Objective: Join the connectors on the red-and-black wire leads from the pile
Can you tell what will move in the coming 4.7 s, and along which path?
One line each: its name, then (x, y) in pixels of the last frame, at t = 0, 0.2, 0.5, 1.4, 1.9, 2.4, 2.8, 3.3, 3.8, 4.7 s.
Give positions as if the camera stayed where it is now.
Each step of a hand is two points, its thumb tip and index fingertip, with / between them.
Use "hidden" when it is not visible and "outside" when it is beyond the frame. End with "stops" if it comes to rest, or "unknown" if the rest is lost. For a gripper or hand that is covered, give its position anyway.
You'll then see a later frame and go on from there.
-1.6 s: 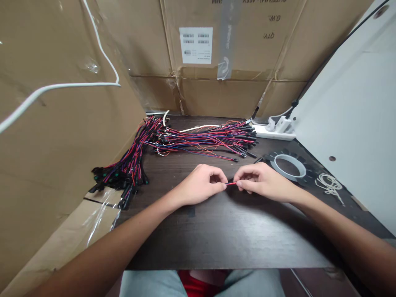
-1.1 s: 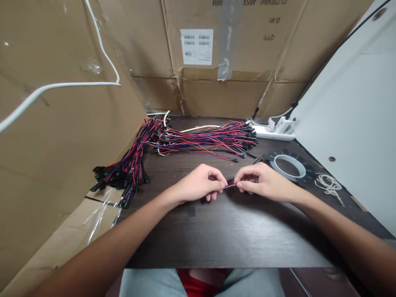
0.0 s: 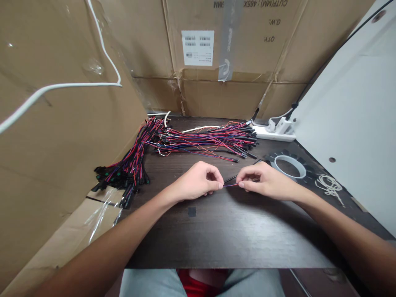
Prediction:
left hand: (223, 186)/(222, 188) (222, 186)/(222, 188) (221, 186)/(222, 190) (218, 185)/(223, 188) (219, 183)/(222, 187) (219, 184)/(223, 187) (222, 182)/(223, 189) (218, 179)/(220, 186) (222, 183)/(224, 188) (221, 182)/(224, 186)

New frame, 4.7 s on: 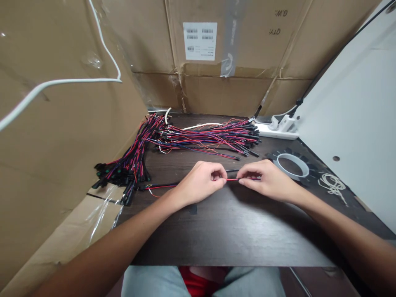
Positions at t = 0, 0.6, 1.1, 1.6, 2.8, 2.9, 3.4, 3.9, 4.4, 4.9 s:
multicolored wire harness with black connectors: (230, 179) (232, 175) (233, 179) (231, 182) (231, 181) (231, 181) (233, 188) (232, 186) (229, 189) (227, 193)
left hand: (222, 180)/(226, 184) (223, 177)/(227, 180) (227, 179)/(231, 183) (226, 181)/(227, 185) (232, 188)/(227, 191) (232, 189)/(228, 191) (227, 190)/(227, 192) (225, 191)/(223, 191) (222, 191)/(222, 193) (223, 195)/(226, 196)
right hand: (240, 180)/(238, 183) (241, 177)/(240, 180) (240, 179)/(240, 182) (240, 182)/(237, 183) (235, 187)/(237, 193) (236, 186)/(238, 193) (244, 188)/(249, 194) (249, 184)/(253, 190) (241, 188)/(238, 194) (233, 190)/(234, 198)

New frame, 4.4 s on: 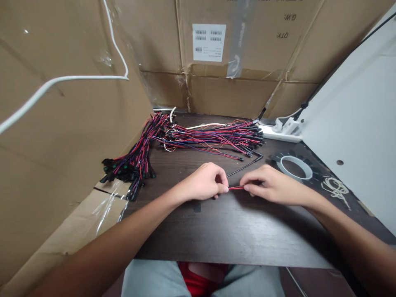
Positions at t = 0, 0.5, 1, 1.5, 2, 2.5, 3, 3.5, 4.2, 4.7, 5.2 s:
multicolored wire harness with black connectors: (233, 188) (231, 192) (232, 192) (233, 191) (233, 191) (233, 189) (231, 186) (231, 180) (231, 181) (231, 183) (230, 179)
left hand: (226, 190)/(226, 192) (227, 193)/(230, 194) (229, 194)/(231, 197) (229, 194)/(230, 193) (230, 192)/(230, 193) (232, 194)/(230, 189) (224, 186)/(225, 189) (224, 180)/(225, 184) (223, 180)/(226, 185) (222, 181)/(227, 186) (225, 178)/(225, 182)
right hand: (245, 187)/(241, 193) (238, 189)/(238, 197) (239, 189)/(239, 195) (241, 191)/(239, 194) (240, 193)/(242, 195) (240, 191)/(242, 192) (238, 190)/(240, 191) (242, 183)/(241, 182) (241, 181)/(238, 185) stops

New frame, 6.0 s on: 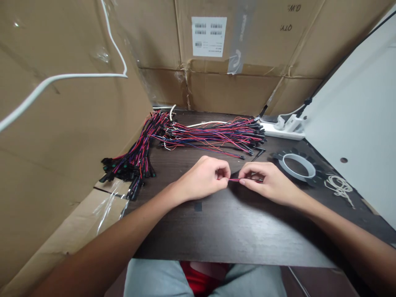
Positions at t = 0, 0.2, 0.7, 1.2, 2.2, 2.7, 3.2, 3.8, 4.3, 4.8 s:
left hand: (223, 180)/(227, 184) (226, 180)/(228, 184) (229, 186)/(229, 190) (223, 185)/(227, 189) (230, 187)/(231, 191) (226, 184)/(228, 188) (223, 185)/(224, 190) (219, 178)/(222, 184) stops
right hand: (241, 179)/(240, 183) (242, 180)/(242, 183) (245, 183)/(243, 188) (239, 186)/(239, 188) (239, 187)/(241, 192) (242, 184)/(243, 187) (241, 180)/(242, 185) (243, 181)/(242, 186) (244, 174)/(243, 180) (245, 180)/(243, 183)

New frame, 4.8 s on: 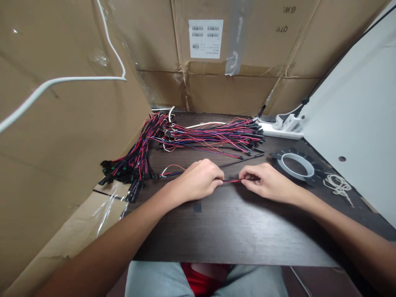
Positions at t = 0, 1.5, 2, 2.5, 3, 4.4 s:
left hand: (220, 181)/(221, 186) (222, 184)/(221, 188) (224, 182)/(221, 187) (226, 184)/(228, 188) (231, 187)/(225, 187) (210, 182)/(215, 185)
right hand: (244, 181)/(242, 184) (241, 178)/(243, 182) (241, 181)/(247, 185) (238, 184)/(238, 189) (239, 185)/(235, 191) (243, 183)/(242, 188)

